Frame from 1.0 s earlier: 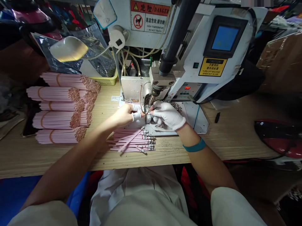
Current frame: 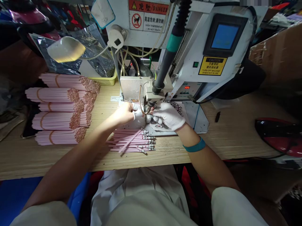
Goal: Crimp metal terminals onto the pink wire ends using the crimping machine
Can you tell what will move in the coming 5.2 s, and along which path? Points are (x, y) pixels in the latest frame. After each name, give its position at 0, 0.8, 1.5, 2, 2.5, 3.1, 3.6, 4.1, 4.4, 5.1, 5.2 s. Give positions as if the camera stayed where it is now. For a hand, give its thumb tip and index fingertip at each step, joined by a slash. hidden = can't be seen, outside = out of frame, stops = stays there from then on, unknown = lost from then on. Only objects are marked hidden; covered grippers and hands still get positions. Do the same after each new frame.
single pink wire: hidden hidden (135, 107) (141, 113) (143, 114) (144, 113) (144, 113) (144, 113) (144, 113) hidden hidden
right hand: (150, 112)/(152, 109) (158, 109)/(156, 109) (157, 107)/(157, 108) (152, 112)/(152, 109) (150, 112)/(151, 109) (149, 112)/(150, 109) (150, 112)/(151, 109) (149, 112)/(151, 108) (149, 113)/(151, 108) (160, 106)/(158, 106) (159, 109)/(156, 109)

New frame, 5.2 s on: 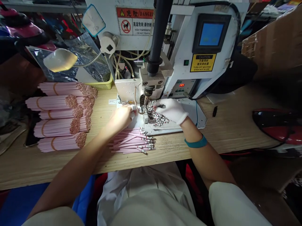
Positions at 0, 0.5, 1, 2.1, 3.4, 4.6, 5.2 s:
single pink wire: (135, 111) (140, 114) (142, 114) (142, 114) hidden hidden hidden
left hand: (132, 114)/(135, 114) (138, 112)/(136, 116) (142, 117)/(139, 119) (141, 115)/(140, 117) (140, 114)/(137, 118) (143, 116)/(140, 119) (142, 116)/(140, 118)
right hand: (156, 108)/(153, 109) (151, 108)/(151, 109) (146, 113)/(148, 109) (147, 111)/(149, 107) (152, 107)/(150, 108) (149, 111)/(148, 110) (146, 112)/(148, 108)

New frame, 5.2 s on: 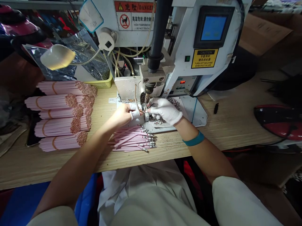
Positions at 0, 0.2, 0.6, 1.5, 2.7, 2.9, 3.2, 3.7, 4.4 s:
bunch of pink wires with metal terminals: (133, 139) (133, 139) (133, 139) (133, 139) (133, 139) (133, 139) (133, 139) (133, 139) (135, 154)
single pink wire: (143, 112) (143, 112) (143, 112) (126, 140) hidden hidden hidden hidden hidden
single pink wire: hidden hidden hidden (136, 114) (143, 112) (143, 112) (143, 111) (140, 122) hidden
left hand: (143, 115)/(141, 117) (144, 114)/(140, 117) (145, 114)/(139, 116) (134, 116)/(136, 117) (145, 114)/(140, 117) (143, 115)/(140, 116) (141, 115)/(141, 115) (144, 121)/(142, 118) (136, 158)/(141, 150)
right hand: (147, 110)/(148, 106) (147, 110)/(148, 106) (147, 110)/(148, 106) (152, 113)/(149, 112) (147, 110)/(149, 107) (147, 110)/(149, 107) (147, 110)/(150, 106) (156, 102)/(157, 100) (162, 102)/(161, 100)

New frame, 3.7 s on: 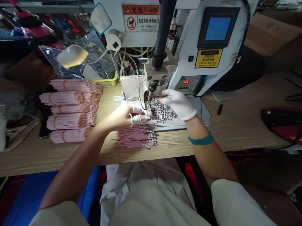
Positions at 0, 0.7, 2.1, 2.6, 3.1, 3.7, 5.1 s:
bunch of pink wires with metal terminals: (136, 136) (137, 153) (56, 183) outside hidden hidden hidden
bundle of stripped pink wires: (67, 122) (67, 122) (67, 122) (67, 122) (67, 122) (70, 122) (108, 162)
left hand: (147, 119)/(144, 116) (137, 154)/(143, 147) (58, 200)/(56, 197) outside/(21, 222) (57, 134)/(52, 118) (65, 130)/(61, 114) (92, 179)/(103, 170)

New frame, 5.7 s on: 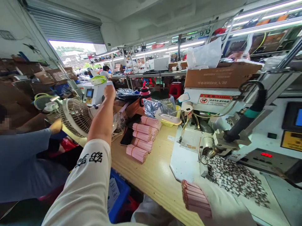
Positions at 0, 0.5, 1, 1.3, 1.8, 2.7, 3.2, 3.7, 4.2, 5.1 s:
bundle of stripped pink wires: (167, 197) (170, 191) (188, 183) (187, 158) (191, 161) (191, 165) (195, 168) (194, 166) (193, 166) (195, 168)

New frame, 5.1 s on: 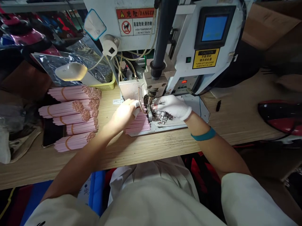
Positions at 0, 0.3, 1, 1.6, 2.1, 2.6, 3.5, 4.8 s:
single pink wire: (143, 110) (145, 113) (156, 136) (152, 130) (145, 133) (146, 133) hidden hidden
left hand: (137, 109)/(140, 110) (135, 110)/(140, 111) (106, 120)/(104, 123) (133, 111)/(133, 111) (130, 126)/(134, 123) (138, 116)/(136, 112) (135, 114)/(137, 112) (146, 116)/(143, 119)
right hand: (154, 107)/(155, 107) (152, 109)/(151, 107) (159, 126)/(160, 129) (159, 128)/(157, 125) (157, 132)/(153, 128) (158, 130)/(154, 129) (159, 111)/(157, 111) (153, 111)/(153, 108)

